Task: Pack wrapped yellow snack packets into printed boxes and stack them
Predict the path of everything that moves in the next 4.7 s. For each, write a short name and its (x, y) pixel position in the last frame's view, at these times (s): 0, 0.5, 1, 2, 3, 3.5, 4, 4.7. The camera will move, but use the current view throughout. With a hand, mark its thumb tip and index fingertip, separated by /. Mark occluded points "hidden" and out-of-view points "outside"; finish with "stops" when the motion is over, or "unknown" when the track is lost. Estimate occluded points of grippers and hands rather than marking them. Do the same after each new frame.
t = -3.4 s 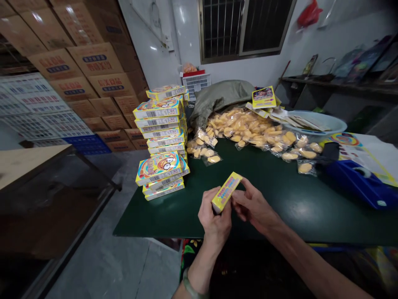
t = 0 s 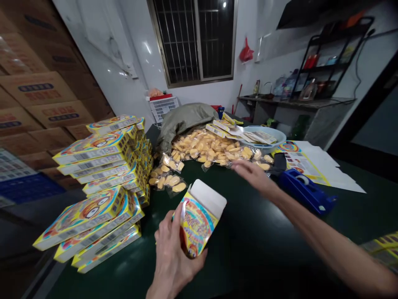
yellow printed snack box: (198, 221) (182, 243) (166, 251) (163, 248) (194, 238) (180, 237) (175, 244) (179, 242)
wrapped yellow snack packet: (247, 187) (235, 189) (225, 216) (225, 216) (225, 216) (225, 216) (225, 216) (225, 227)
wrapped yellow snack packet: hidden hidden (260, 195) (263, 201) (220, 211) (191, 222) (188, 227) (196, 227)
pink and black fabric pouch: (279, 163) (279, 163) (242, 176) (267, 167) stops
left hand: (196, 246)/(180, 207) (185, 265)/(166, 228) (176, 268)/(153, 234) (171, 270)/(148, 236) (189, 266)/(182, 223) (187, 257)/(164, 225) (189, 261)/(149, 242) (192, 259)/(155, 243)
right hand: (234, 166)/(232, 165) (227, 173)/(232, 164) (247, 178)/(244, 170) (255, 200)/(264, 197) (217, 205)/(225, 201) (190, 203)/(187, 195) (228, 196)/(225, 185) (213, 223)/(223, 222)

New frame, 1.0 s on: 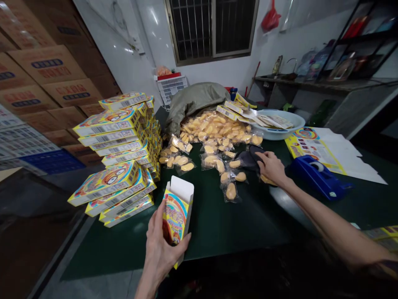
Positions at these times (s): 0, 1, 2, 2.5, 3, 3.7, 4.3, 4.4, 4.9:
yellow printed snack box: (176, 216) (174, 213) (204, 207) (192, 204) (187, 210) (192, 207) (200, 215) stops
wrapped yellow snack packet: (231, 192) (231, 192) (231, 192) (231, 192) (231, 192) (230, 203) (223, 185) (213, 188) (218, 197)
wrapped yellow snack packet: (267, 179) (270, 183) (228, 187) (200, 193) (196, 199) (204, 199) hidden hidden hidden
pink and black fabric pouch: (252, 158) (280, 151) stops
left hand: (185, 230)/(164, 202) (181, 231)/(160, 203) (196, 229)/(191, 195) (194, 222)/(175, 194) (196, 226)/(161, 207) (199, 224)/(167, 207) (199, 234)/(188, 209) stops
right hand: (256, 161)/(253, 153) (262, 182)/(271, 180) (225, 181)/(233, 178) (200, 176)/(197, 169) (235, 177)/(233, 167) (220, 198)/(228, 198) (216, 179)/(220, 187) (211, 183)/(216, 189) (210, 193)/(213, 197)

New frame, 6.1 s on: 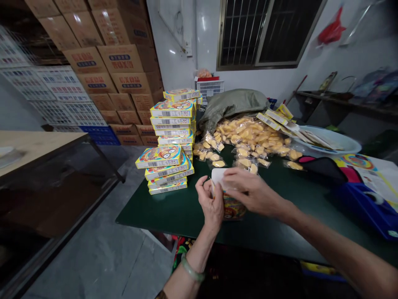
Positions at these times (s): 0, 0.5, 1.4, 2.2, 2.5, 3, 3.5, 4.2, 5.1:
yellow printed snack box: (231, 199) (235, 197) (235, 198) (238, 199) (239, 199) (240, 195) (230, 184) (232, 183) (229, 182)
left hand: (217, 182)/(208, 176) (217, 187)/(221, 189) (225, 191)/(227, 183) (227, 201)/(237, 196) (227, 204)/(236, 199) (239, 193)/(240, 189) (226, 182)/(227, 180) stops
right hand: (231, 189)/(227, 187) (244, 187)/(241, 186) (252, 189)/(245, 187) (254, 196)/(252, 196) (250, 202)/(250, 193) (258, 200)/(259, 185) outside outside outside

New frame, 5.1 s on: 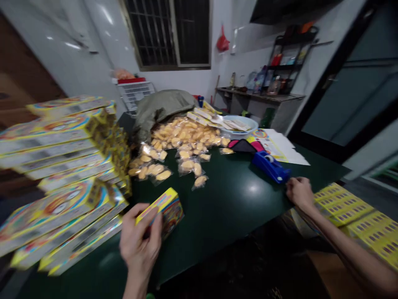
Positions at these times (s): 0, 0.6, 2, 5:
yellow printed snack box: (163, 213) (163, 219) (149, 238) (48, 203)
left hand: (160, 214)/(160, 211) (163, 224)/(146, 220) (118, 245)/(115, 236) unknown
right hand: (290, 186)/(292, 188) (167, 225)/(184, 182) (167, 234)/(174, 216) (210, 118)/(206, 119)

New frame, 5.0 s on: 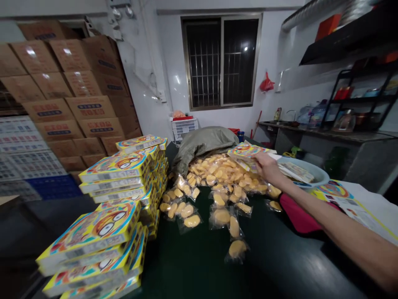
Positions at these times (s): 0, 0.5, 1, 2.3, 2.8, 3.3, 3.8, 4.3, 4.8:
yellow printed snack box: (248, 154) outside outside outside outside outside outside outside outside
wrapped yellow snack packet: (221, 217) (221, 217) (222, 224) (211, 285) outside hidden hidden hidden hidden
wrapped yellow snack packet: (234, 227) (234, 227) (234, 227) hidden (229, 281) hidden hidden hidden hidden
wrapped yellow snack packet: (237, 248) (237, 248) (237, 248) hidden hidden hidden (235, 280) (206, 288) hidden
wrapped yellow snack packet: hidden hidden hidden (212, 239) (212, 239) (212, 239) (212, 239) (211, 232) (210, 228)

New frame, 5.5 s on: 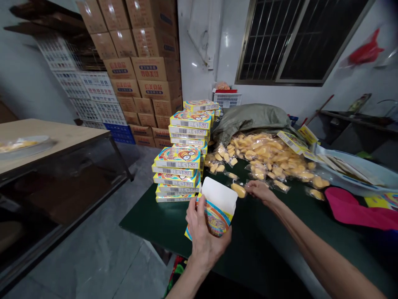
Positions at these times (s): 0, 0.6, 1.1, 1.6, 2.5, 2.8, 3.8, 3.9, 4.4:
yellow printed snack box: (213, 214) (227, 211) (224, 212) (225, 208) (229, 222) (229, 221) (231, 223) (232, 224) (233, 226)
wrapped yellow snack packet: (238, 190) (248, 190) (221, 198) (225, 201) hidden hidden hidden hidden hidden
left hand: (223, 223)/(202, 197) (235, 220)/(221, 194) (237, 221)/(215, 198) (239, 220)/(214, 196) (212, 212)/(212, 206) (212, 209)/(215, 210) (223, 215)/(223, 208) (224, 214)/(225, 212) (221, 222)/(231, 222)
right hand: (243, 186)/(247, 189) (254, 186)/(261, 193) (230, 192)/(233, 199) (241, 202)/(235, 203) (252, 215)/(246, 207) (243, 217)/(239, 210) (247, 217)/(244, 212) (249, 217)/(245, 213) (248, 226)/(244, 222)

